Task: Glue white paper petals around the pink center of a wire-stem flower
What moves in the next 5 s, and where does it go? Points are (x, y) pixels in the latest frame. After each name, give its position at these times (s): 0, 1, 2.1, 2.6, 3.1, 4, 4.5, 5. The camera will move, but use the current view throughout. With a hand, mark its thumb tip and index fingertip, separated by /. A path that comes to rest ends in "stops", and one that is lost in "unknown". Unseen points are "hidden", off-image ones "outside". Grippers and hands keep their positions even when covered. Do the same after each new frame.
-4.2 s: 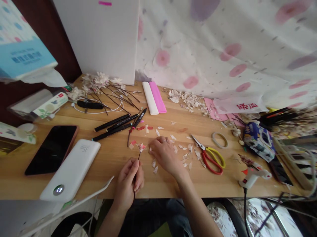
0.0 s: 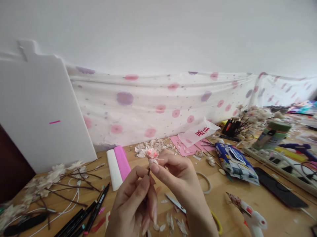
pink and white paper flower on wire stem: (150, 168) (149, 167) (150, 172) (153, 176) (133, 161) (144, 164) stops
left hand: (147, 176)/(150, 179) (147, 176)/(151, 178) (148, 183)/(145, 195) (151, 192)/(143, 206) (135, 166)/(136, 179) (146, 170)/(149, 175) (147, 171)/(149, 179) (144, 172)/(149, 180)
right hand: (150, 164)/(150, 174) (147, 166)/(152, 175) (151, 173)/(148, 181) (155, 180)/(152, 182) (141, 155)/(134, 163) (146, 156)/(141, 176) (146, 157)/(143, 175) (146, 158)/(143, 175)

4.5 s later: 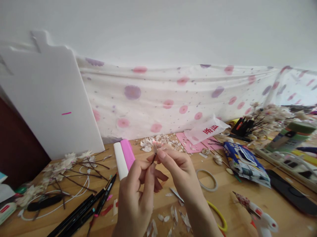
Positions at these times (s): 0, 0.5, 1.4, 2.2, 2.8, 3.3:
pink and white paper flower on wire stem: (155, 157) (155, 157) (154, 157) (153, 159) (150, 158) (130, 157)
left hand: (156, 165)/(159, 172) (153, 166)/(158, 174) (153, 164)/(155, 175) (152, 166)/(157, 171) (149, 162)/(152, 174) (142, 156)/(141, 167)
right hand: (156, 151)/(153, 168) (157, 152)/(153, 168) (155, 154)/(151, 168) (155, 157)/(152, 168) (156, 154)/(150, 157) (149, 161)/(150, 164)

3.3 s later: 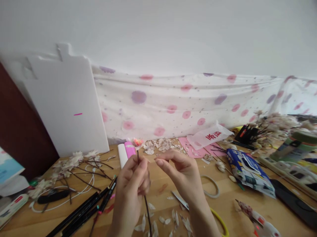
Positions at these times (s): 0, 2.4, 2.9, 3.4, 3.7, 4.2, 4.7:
pink and white paper flower on wire stem: (138, 156) (140, 203) (141, 197) (155, 203) (163, 213) (158, 189) (160, 193)
white hot glue gun with red pattern: (262, 223) (262, 223) outside hidden hidden outside hidden
left hand: (149, 155)/(147, 166) (140, 216)/(150, 218) (141, 207)/(152, 211) (158, 210)/(167, 234) (169, 225)/outside (148, 185)/(160, 189) (162, 201)/(160, 222)

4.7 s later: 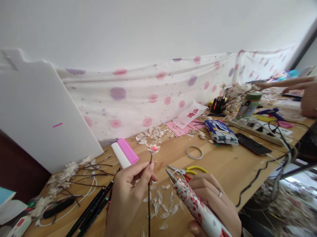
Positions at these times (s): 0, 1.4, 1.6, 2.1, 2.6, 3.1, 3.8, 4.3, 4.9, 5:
pink and white paper flower on wire stem: (151, 160) (159, 171) (161, 174) (155, 168) (156, 170) (158, 168) (162, 174) stops
white hot glue gun with red pattern: (197, 208) (203, 213) (203, 214) (202, 213) (201, 212) (202, 215) (204, 214) (204, 210) stops
left hand: (152, 164)/(155, 178) (166, 178)/(169, 183) (168, 181)/(172, 189) (160, 170)/(166, 176) (160, 173)/(167, 181) (158, 172)/(161, 177) (168, 178)/(167, 185) (172, 182)/(169, 187) stops
right hand: (186, 227)/(186, 200) outside/(191, 208) outside/(192, 208) (196, 236)/(189, 209) (195, 236)/(189, 208) outside/(189, 208) outside/(193, 210) (196, 228)/(200, 213) (193, 224)/(197, 208) (193, 224)/(197, 208)

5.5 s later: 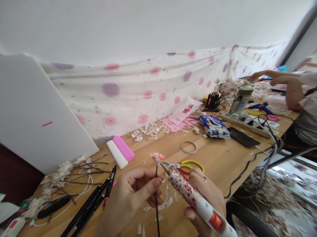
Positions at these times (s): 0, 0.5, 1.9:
pink and white paper flower on wire stem: (157, 170) (157, 170) (136, 164)
white hot glue gun with red pattern: (196, 199) (195, 200) (218, 156)
left hand: (164, 177)/(163, 181) (163, 176)/(165, 183) (145, 167)/(143, 174)
right hand: (186, 215)/(190, 200) (185, 217)/(189, 203) (212, 159)/(214, 160)

